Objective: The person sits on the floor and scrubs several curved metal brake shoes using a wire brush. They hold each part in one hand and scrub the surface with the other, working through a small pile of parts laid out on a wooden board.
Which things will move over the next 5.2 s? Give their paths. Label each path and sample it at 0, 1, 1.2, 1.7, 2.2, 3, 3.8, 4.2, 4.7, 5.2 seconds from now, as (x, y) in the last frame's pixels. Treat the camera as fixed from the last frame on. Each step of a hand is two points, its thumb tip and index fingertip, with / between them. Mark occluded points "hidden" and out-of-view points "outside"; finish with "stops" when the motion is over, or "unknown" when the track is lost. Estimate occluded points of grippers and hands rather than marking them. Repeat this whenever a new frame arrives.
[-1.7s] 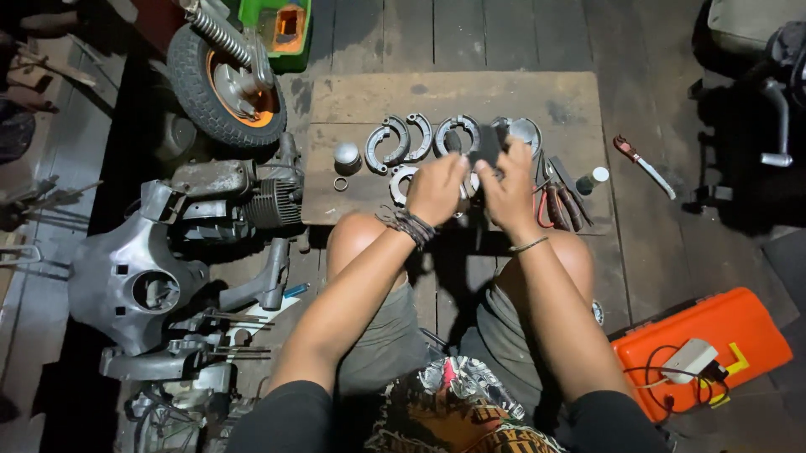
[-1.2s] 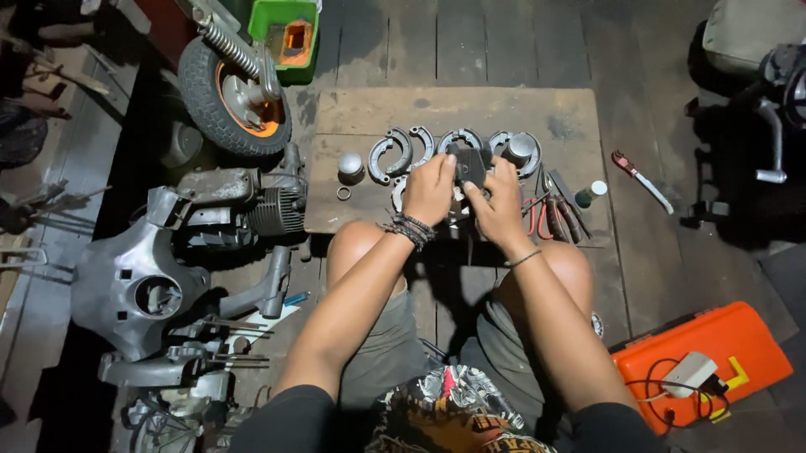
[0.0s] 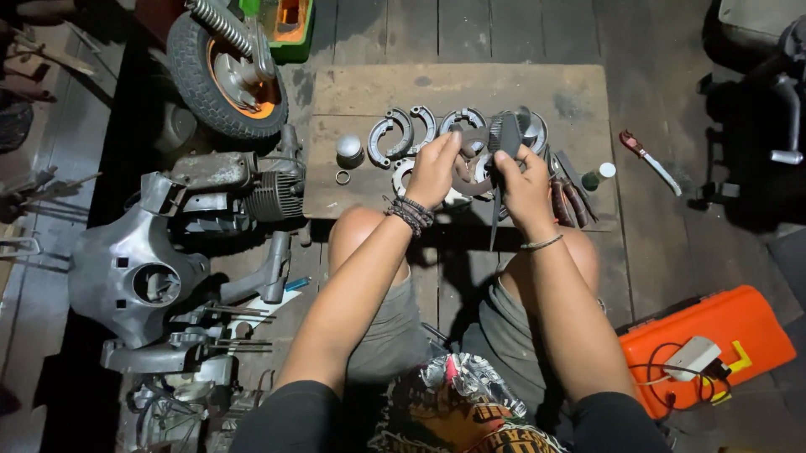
rusty brown metal ring: (471, 165) (462, 158) (421, 178) (460, 145) (481, 157) (459, 159) (418, 178) (482, 172) (488, 152) (465, 178)
dark gray wire brush: (506, 146) (488, 153) (501, 143) (548, 143) (518, 144) (482, 156) (494, 146) (536, 133) (528, 137) (489, 151)
left hand: (458, 133)/(475, 154) (458, 149)/(461, 161) (471, 156)/(468, 170) (429, 132)/(448, 143) (466, 143)/(476, 139) (455, 146)/(459, 162) (467, 156)/(467, 173) (463, 149)/(470, 167) (471, 146)/(480, 141) (470, 151)/(464, 164)
right hand: (498, 154)/(494, 160) (477, 166)/(479, 173) (491, 151)/(494, 160) (547, 141)/(541, 145) (503, 149)/(502, 156) (472, 169)/(475, 171) (484, 157)/(486, 162) (528, 141)/(522, 144) (518, 146)/(514, 148) (482, 159)/(484, 158)

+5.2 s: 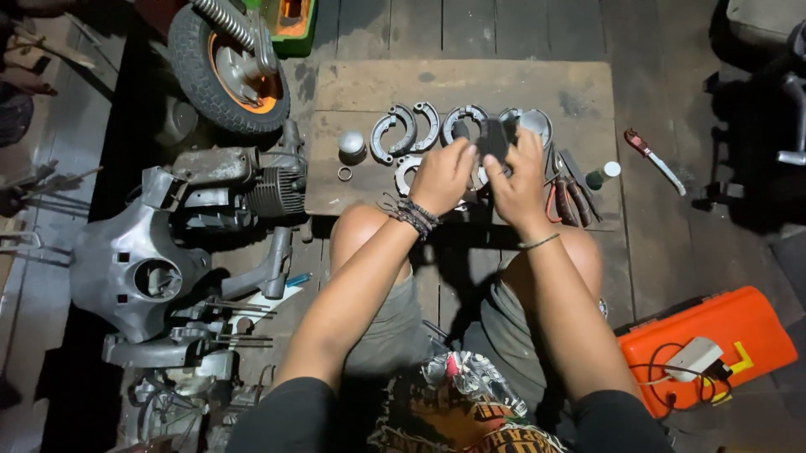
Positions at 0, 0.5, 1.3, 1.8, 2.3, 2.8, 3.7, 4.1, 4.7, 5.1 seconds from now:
rusty brown metal ring: (469, 176) (460, 158) (443, 124) (457, 132) (460, 133) (463, 134) (471, 157) (471, 158) (474, 134) (467, 150)
dark gray wire brush: (494, 148) (479, 153) (551, 132) (537, 130) (529, 131) (526, 131) (497, 142) (495, 143) (574, 126) (484, 139)
left hand: (473, 149)/(467, 161) (450, 124)/(450, 142) (433, 122)/(443, 131) (444, 128)/(454, 136) (446, 128)/(458, 137) (444, 130)/(457, 137) (460, 146)/(467, 155) (461, 147)/(468, 156) (445, 133)/(455, 139) (453, 135)/(462, 144)
right hand: (486, 157)/(488, 155) (474, 165)/(476, 159) (538, 138)/(528, 145) (533, 142)/(525, 148) (523, 146)/(517, 155) (520, 151)/(517, 151) (491, 159)/(494, 153) (490, 162)/(494, 155) (569, 133)/(560, 143) (481, 160)/(490, 127)

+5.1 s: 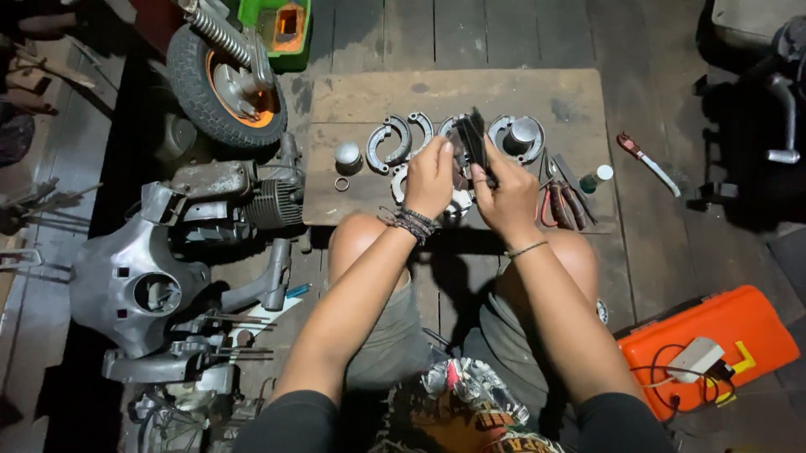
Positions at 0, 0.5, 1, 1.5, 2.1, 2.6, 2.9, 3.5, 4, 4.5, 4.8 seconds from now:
rusty brown metal ring: (460, 157) (455, 157) (455, 152) (469, 143) (469, 177) (460, 170) (459, 185) (476, 170) (467, 185) (464, 191) (466, 194)
dark gray wire brush: (476, 146) (468, 151) (475, 148) (513, 136) (491, 148) (472, 154) (474, 153) (509, 144) (492, 149) (489, 147) (498, 140)
left hand: (446, 143)/(455, 151) (441, 143)/(446, 158) (453, 152)/(450, 168) (438, 138)/(451, 142) (462, 158)/(455, 183) (457, 153)/(450, 181) (458, 160)/(449, 182) (469, 157)/(470, 164) (464, 164)/(467, 177) (467, 167)/(465, 180) (471, 171)/(467, 181)
right hand: (474, 166)/(481, 134) (468, 172)/(475, 146) (474, 166)/(479, 142) (508, 151)/(503, 156) (487, 160)/(493, 168) (470, 165)/(481, 172) (469, 165)/(472, 165) (503, 157)/(499, 166) (484, 164)/(486, 161) (482, 160)/(484, 160) (492, 154)/(492, 153)

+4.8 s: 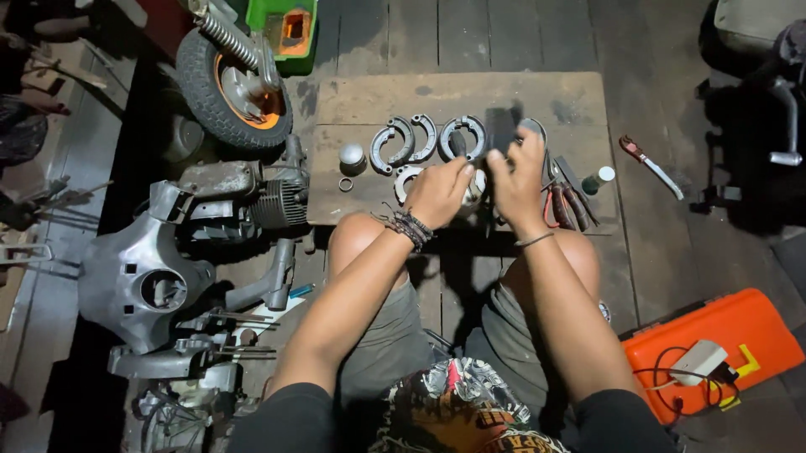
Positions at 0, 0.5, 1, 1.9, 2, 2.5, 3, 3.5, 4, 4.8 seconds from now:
rusty brown metal ring: (466, 193) (472, 174) (467, 187) (468, 161) (474, 163) (464, 170) (465, 188) (473, 156) (470, 191) (458, 174)
dark gray wire brush: (499, 140) (506, 146) (490, 147) (511, 144) (514, 140) (483, 154) (495, 145) (530, 135) (497, 150) (471, 162)
left hand: (471, 169)/(467, 179) (462, 155)/(468, 162) (469, 166)/(468, 182) (449, 145)/(465, 156) (462, 149)/(470, 152) (456, 149)/(461, 172) (471, 163)/(466, 182) (454, 143)/(465, 155) (474, 167)/(480, 184) (453, 152)/(452, 178)
right hand: (492, 154)/(492, 152) (500, 158)/(496, 165) (484, 161)/(487, 162) (502, 157)/(495, 159) (503, 151)/(496, 155) (477, 168)/(480, 173) (488, 159)/(487, 160) (521, 149)/(511, 151) (489, 167)/(490, 177) (466, 176)/(469, 171)

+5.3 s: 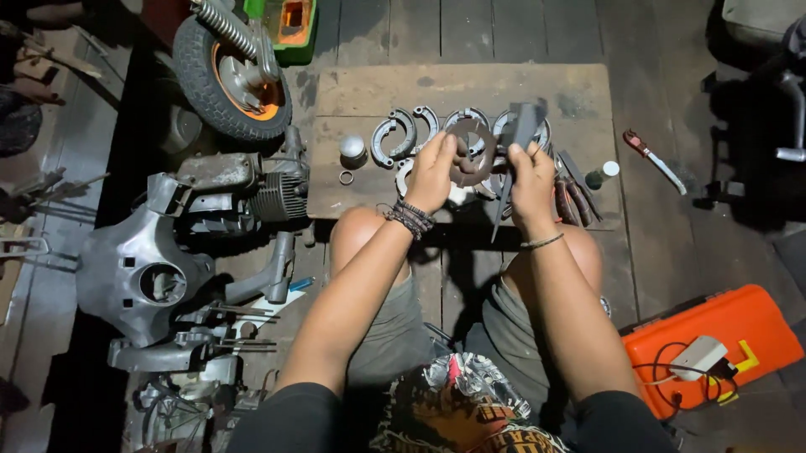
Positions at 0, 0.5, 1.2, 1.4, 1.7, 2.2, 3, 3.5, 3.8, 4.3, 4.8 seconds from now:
rusty brown metal ring: (469, 152) (475, 173) (465, 175) (467, 183) (474, 145) (466, 155) (469, 182) (473, 148) (482, 156) (475, 181) (472, 173)
dark gray wire brush: (523, 135) (507, 137) (487, 144) (499, 139) (522, 133) (490, 148) (498, 140) (538, 129) (518, 136) (502, 141) (493, 147)
left hand: (451, 135)/(467, 150) (464, 146)/(468, 171) (469, 149)/(464, 173) (472, 155)/(469, 176) (452, 135)/(467, 144) (458, 139)/(462, 165) (470, 154)/(468, 173) (448, 133)/(460, 149) (469, 140)/(479, 150) (475, 149)/(472, 176) (468, 143)/(466, 169)
right hand: (513, 148)/(506, 153) (499, 150)/(495, 155) (484, 159)/(487, 157) (487, 151)/(487, 146) (510, 146)/(503, 142) (483, 162)/(485, 165) (487, 156)/(488, 155) (527, 144)/(520, 148) (510, 151)/(508, 161) (494, 154)/(493, 153) (485, 163)/(489, 160)

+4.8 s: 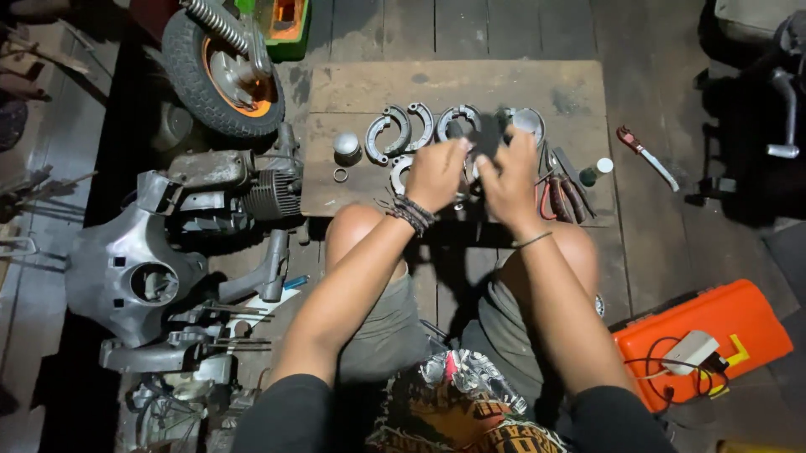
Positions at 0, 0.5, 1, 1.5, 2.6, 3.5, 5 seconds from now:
rusty brown metal ring: (466, 170) (489, 154) (468, 173) (462, 174) (460, 168) (477, 165) (466, 181)
dark gray wire brush: (487, 143) (536, 126) (493, 138) (476, 142) (486, 138) (534, 112) (500, 132)
left hand: (462, 140)/(460, 166) (467, 141)/(480, 155) (461, 144)/(469, 161) (461, 150)/(457, 179) (457, 135)/(462, 160) stops
right hand: (479, 159)/(483, 157) (529, 139)/(522, 148) (488, 152)/(482, 155) (474, 161)/(479, 158) (478, 152)/(483, 154) (524, 127)/(514, 139) (490, 145)/(494, 151)

